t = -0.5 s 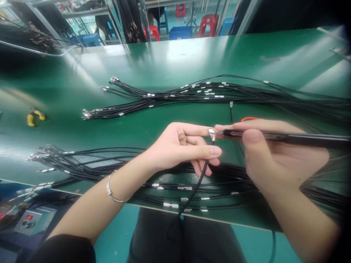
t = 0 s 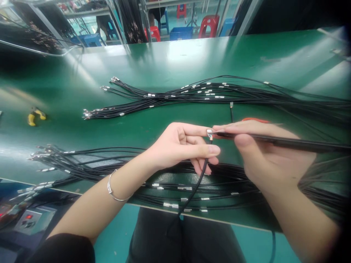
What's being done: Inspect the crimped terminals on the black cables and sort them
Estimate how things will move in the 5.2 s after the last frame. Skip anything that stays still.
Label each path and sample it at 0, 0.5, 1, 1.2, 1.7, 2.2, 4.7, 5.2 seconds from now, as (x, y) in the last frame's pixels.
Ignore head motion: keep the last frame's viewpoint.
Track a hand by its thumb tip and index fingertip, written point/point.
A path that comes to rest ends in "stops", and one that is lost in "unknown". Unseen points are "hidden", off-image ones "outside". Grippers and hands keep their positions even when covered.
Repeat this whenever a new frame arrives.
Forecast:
black craft knife: (280, 141) (285, 140) (285, 143) (285, 145) (280, 149) (275, 149) (188, 135) (188, 135)
black cable with crimped terminals: (185, 204) (186, 203) (185, 203) (184, 203) (177, 202) (178, 200) hidden hidden
left hand: (221, 154)/(227, 139) (227, 160)/(227, 141) (227, 162)/(230, 140) (228, 161)/(228, 141) (225, 161)/(222, 140) (219, 151)/(219, 137) (200, 126)/(196, 126) (192, 113)/(191, 118)
right hand: (230, 134)/(225, 129) (244, 129)/(244, 126) (236, 133)/(238, 127) (234, 133)/(236, 128) (229, 135)/(227, 129) (229, 135)/(222, 131) (232, 101)/(229, 95) (235, 96)/(232, 96)

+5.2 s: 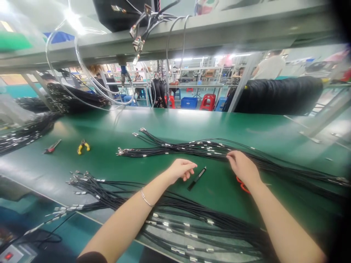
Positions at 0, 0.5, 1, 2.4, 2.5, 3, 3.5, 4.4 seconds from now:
black cable with crimped terminals: (227, 156) (209, 183) (174, 235) (193, 244) (194, 245) (191, 260) outside (198, 259)
left hand: (198, 165)/(197, 168) (172, 144)/(182, 152) (202, 196)/(205, 195) (208, 177)/(199, 177) (209, 178)/(199, 178) (224, 202)/(209, 198) (232, 210)/(220, 204) (234, 211)/(230, 199)

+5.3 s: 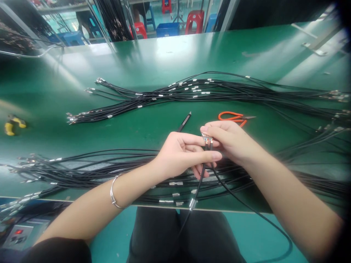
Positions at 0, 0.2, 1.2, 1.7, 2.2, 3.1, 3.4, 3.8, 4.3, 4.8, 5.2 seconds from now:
left hand: (226, 163)/(223, 146) (227, 162)/(223, 146) (228, 158)/(223, 146) stops
right hand: (198, 129)/(214, 143) (197, 129)/(214, 143) (199, 128)/(214, 143) (197, 129)/(214, 143) (198, 130)/(214, 144) (200, 129)/(216, 143) (200, 128)/(217, 144) (202, 126)/(216, 143) (208, 125)/(214, 142) (205, 125)/(214, 143) (203, 124)/(214, 142)

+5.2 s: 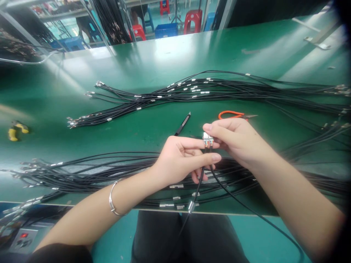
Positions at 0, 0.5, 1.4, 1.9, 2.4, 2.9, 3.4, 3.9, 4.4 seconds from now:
black craft knife: (183, 125) (183, 125) (207, 100) (262, 103) (253, 126) (254, 126) (251, 146) (257, 129) (256, 133)
black cable with crimped terminals: (184, 225) (178, 239) (187, 257) (186, 252) (185, 251) (185, 249) (183, 254) (185, 246) (185, 245)
left hand: (226, 159)/(221, 146) (195, 123)/(191, 123) (210, 151)/(210, 116) (207, 141)/(207, 125) (209, 143)/(208, 127) (210, 144)/(209, 127) (209, 141)/(207, 125) (209, 145)/(208, 123) (208, 143)/(208, 122)
right hand: (202, 125)/(213, 144) (217, 118)/(216, 113) (207, 113)/(204, 110) (232, 104)/(229, 104) (210, 123)/(208, 120) (211, 124)/(207, 120) (204, 134)/(198, 130) (216, 125)/(211, 120) (212, 127)/(205, 121)

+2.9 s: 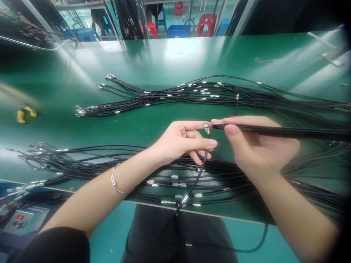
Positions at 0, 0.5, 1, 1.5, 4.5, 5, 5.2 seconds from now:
black craft knife: (273, 131) (266, 151) (275, 134) (272, 139) (204, 144) stops
bundle of black labeled cables: (209, 181) (209, 181) (209, 181) (209, 181) (197, 201) (196, 177) (196, 175)
left hand: (222, 145)/(219, 129) (221, 142)/(217, 127) (220, 146)/(219, 125) (219, 145)/(219, 124) (83, 172)/(94, 163) (88, 167)/(96, 163) (87, 167)/(97, 159)
right hand: (224, 125)/(221, 121) (215, 135)/(212, 130) (229, 127)/(226, 122) (224, 129)/(220, 122) (319, 198)/(308, 192) unknown

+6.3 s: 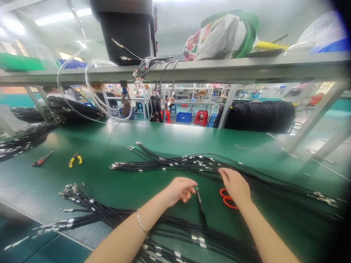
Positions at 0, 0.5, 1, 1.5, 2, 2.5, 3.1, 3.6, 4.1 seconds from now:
black cable with crimped terminals: (219, 170) (202, 189) (181, 211) (181, 237) outside outside outside outside outside
left hand: (196, 182)/(197, 185) (179, 164)/(189, 171) (181, 171)/(183, 177) (182, 172)/(188, 184) (215, 258)/(227, 261) (210, 203)/(208, 205) (201, 188)/(201, 193) (203, 192)/(203, 194) (204, 194)/(205, 194)

